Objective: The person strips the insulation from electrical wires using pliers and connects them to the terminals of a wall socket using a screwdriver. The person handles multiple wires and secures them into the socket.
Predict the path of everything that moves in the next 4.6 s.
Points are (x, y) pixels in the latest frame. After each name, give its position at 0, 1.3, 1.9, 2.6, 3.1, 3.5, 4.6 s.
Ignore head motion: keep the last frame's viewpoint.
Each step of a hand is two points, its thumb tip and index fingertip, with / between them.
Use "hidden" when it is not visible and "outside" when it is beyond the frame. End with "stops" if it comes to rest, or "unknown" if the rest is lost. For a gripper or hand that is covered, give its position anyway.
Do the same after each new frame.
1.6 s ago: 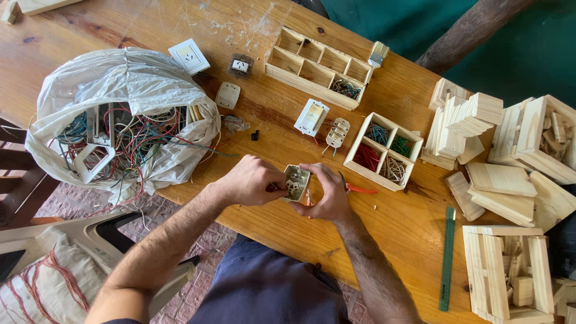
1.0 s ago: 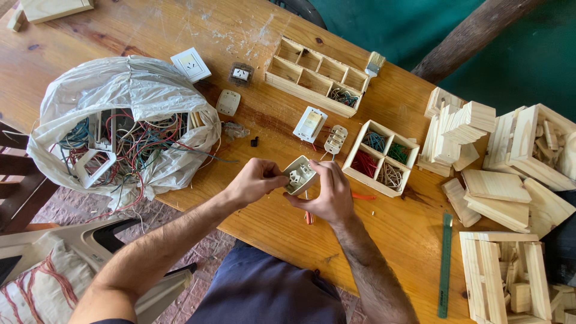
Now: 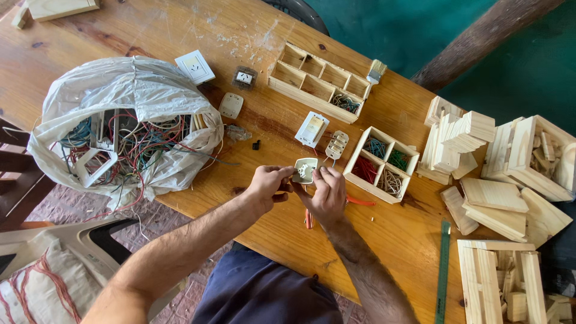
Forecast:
beige wall socket housing: (305, 170) (314, 162) (309, 166) (299, 171) (293, 169) (296, 177) (296, 186)
red-handled screwdriver: (308, 216) (308, 216) (308, 216) (308, 204) (321, 202) (331, 194) (315, 168)
short green wire: hidden hidden (299, 159) (288, 163) (282, 158) (291, 162) (302, 166)
left hand: (294, 169)/(293, 175) (293, 169)/(297, 163) (303, 199)/(300, 156) (293, 185)/(291, 164) (286, 183)/(286, 162) (285, 189)/(291, 167) (286, 189)/(298, 172)
right hand: (291, 180)/(317, 170) (295, 174)/(334, 161) (295, 181)/(331, 165) (301, 203)/(317, 198) (319, 212)/(324, 208) (335, 203)/(337, 195) (327, 177)/(321, 175)

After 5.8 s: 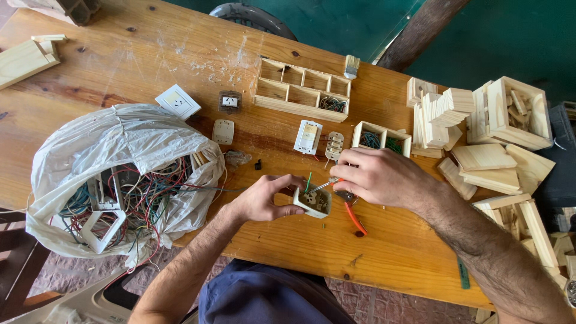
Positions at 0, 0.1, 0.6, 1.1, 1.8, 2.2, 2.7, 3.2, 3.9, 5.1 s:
beige wall socket housing: (312, 202) (313, 203) (317, 212) (319, 213) (316, 211) (316, 205) (312, 199) (309, 192) (305, 180) (297, 169)
red-handled screwdriver: (329, 183) (331, 183) (333, 192) (340, 193) (336, 201) (331, 201) (329, 203) (323, 198) (331, 200) (329, 179)
short green wire: (309, 182) (309, 186) (313, 204) (314, 219) (312, 227) (313, 222) (313, 221) (312, 216) (308, 210) (304, 198)
left hand: (303, 211)/(305, 188) (304, 213)/(305, 189) (308, 227)/(310, 204) (311, 225)/(314, 209) (306, 224)/(313, 211) (306, 220)/(314, 208) (304, 214)/(309, 204) (301, 206)/(307, 198) (291, 193)/(301, 193) (291, 184)/(285, 174)
right hand: (338, 186)/(338, 178) (337, 187)/(339, 178) (337, 192)/(342, 185) (338, 202)/(342, 188) (335, 206)/(345, 198) (335, 210)/(339, 201) (331, 211)/(329, 197) (341, 203)/(339, 198) (326, 217)/(333, 200) (319, 195)/(328, 191)

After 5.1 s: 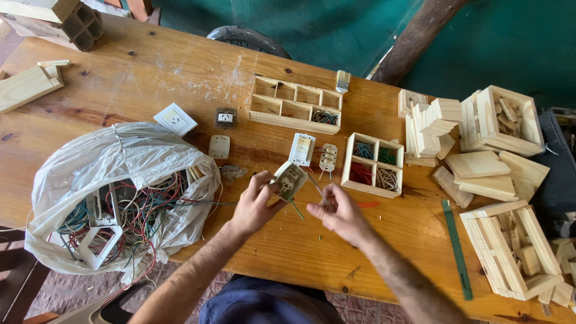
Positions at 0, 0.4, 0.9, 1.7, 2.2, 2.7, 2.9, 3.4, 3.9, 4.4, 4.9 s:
beige wall socket housing: (289, 181) (290, 181) (297, 182) (301, 186) (300, 190) (299, 194) (300, 195) (300, 196) (291, 208) stops
red-handled screwdriver: (320, 190) (318, 199) (314, 204) (325, 195) (321, 190) (319, 191) (320, 189) (319, 193) (310, 204) stops
short green wire: (297, 210) (296, 204) (295, 205) (304, 215) (290, 220) (297, 225) (301, 226) (303, 226) (297, 231) stops
left hand: (283, 196)/(277, 186) (286, 197)/(279, 189) (294, 198)/(285, 191) (289, 202)/(292, 196) (297, 205)/(285, 186) (303, 209)/(297, 191) (304, 212)/(298, 191) (300, 207)/(297, 197) (285, 213)/(280, 203) (283, 212)/(280, 208) (278, 213)/(277, 209)
right hand: (311, 206)/(321, 202) (301, 209)/(301, 216) (296, 215)/(297, 221) (309, 192)/(312, 192) (308, 197)/(312, 199) (307, 199)/(309, 202) (310, 197)/(311, 201) (310, 198)/(310, 202) (297, 214)/(302, 211) (294, 216)/(300, 212) (305, 211)/(303, 215)

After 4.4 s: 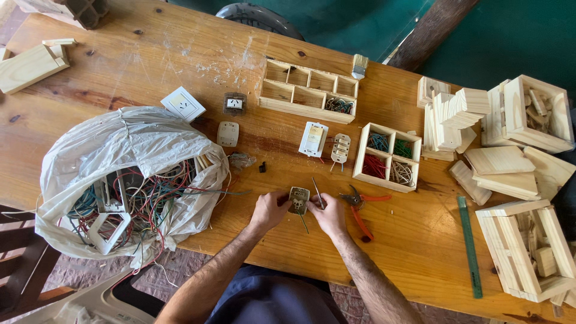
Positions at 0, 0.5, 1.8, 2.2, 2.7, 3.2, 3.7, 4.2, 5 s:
red-handled screwdriver: (319, 195) (321, 196) (328, 218) (324, 225) hidden hidden hidden hidden (323, 226)
left hand: (292, 201)/(289, 196) (288, 201)/(287, 198) (289, 219)/(290, 215) (281, 211)/(282, 219) (273, 226)/(268, 224) (273, 225)/(269, 225) (268, 224)/(270, 228) (270, 218)/(271, 223) (280, 218)/(279, 209)
right hand: (304, 205)/(310, 201) (315, 200)/(313, 204) (318, 221)/(328, 213) (311, 218)/(317, 212) (289, 223)/(292, 218) (289, 224)/(291, 221) (288, 228)/(289, 226) (296, 219)/(297, 219) (321, 217)/(322, 213)

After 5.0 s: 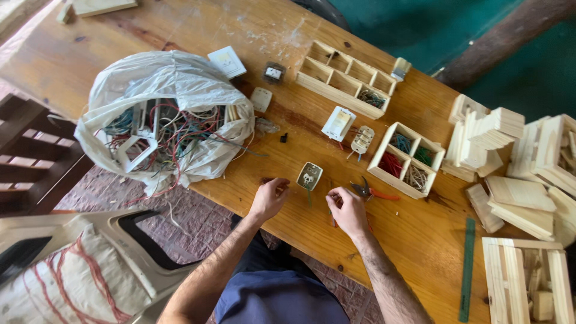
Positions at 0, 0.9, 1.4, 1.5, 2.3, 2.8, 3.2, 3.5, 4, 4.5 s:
long light-blue wire: (248, 150) (243, 154) (231, 155) (229, 156) (234, 159) (236, 161) (239, 163) (244, 152) (244, 152) (233, 147)
left hand: (288, 190)/(289, 182) (244, 176)/(244, 170) (252, 168)/(253, 170) (252, 169)/(254, 171) (259, 173)/(260, 174) (261, 177)/(262, 177) (260, 175)/(260, 174) (241, 176)/(240, 173) (227, 176)/(217, 173) (241, 175)/(238, 172)
right hand: (327, 198)/(329, 195) (257, 163)/(255, 158) (260, 183)/(258, 181) (262, 184)/(259, 181) (267, 188)/(264, 182) (271, 193)/(267, 186) (274, 195)/(273, 187) (266, 172)/(269, 164) (236, 182)/(236, 179) (259, 158)/(258, 156)

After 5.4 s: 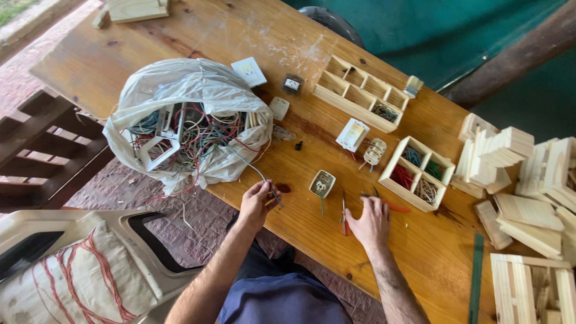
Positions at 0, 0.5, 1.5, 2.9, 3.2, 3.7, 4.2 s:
orange-handled cutting pliers: (377, 204) (378, 208) (276, 190) (267, 192) stops
long light-blue wire: (253, 167) (253, 169) (236, 173) stops
left hand: (269, 183)/(273, 182) (267, 183)/(269, 182) (252, 191)/(254, 190) (248, 191)/(252, 190) stops
right hand: (346, 211)/(363, 199) (375, 223)/(389, 207) (270, 200)/(276, 193) (263, 202)/(270, 196) (259, 203)/(267, 196) stops

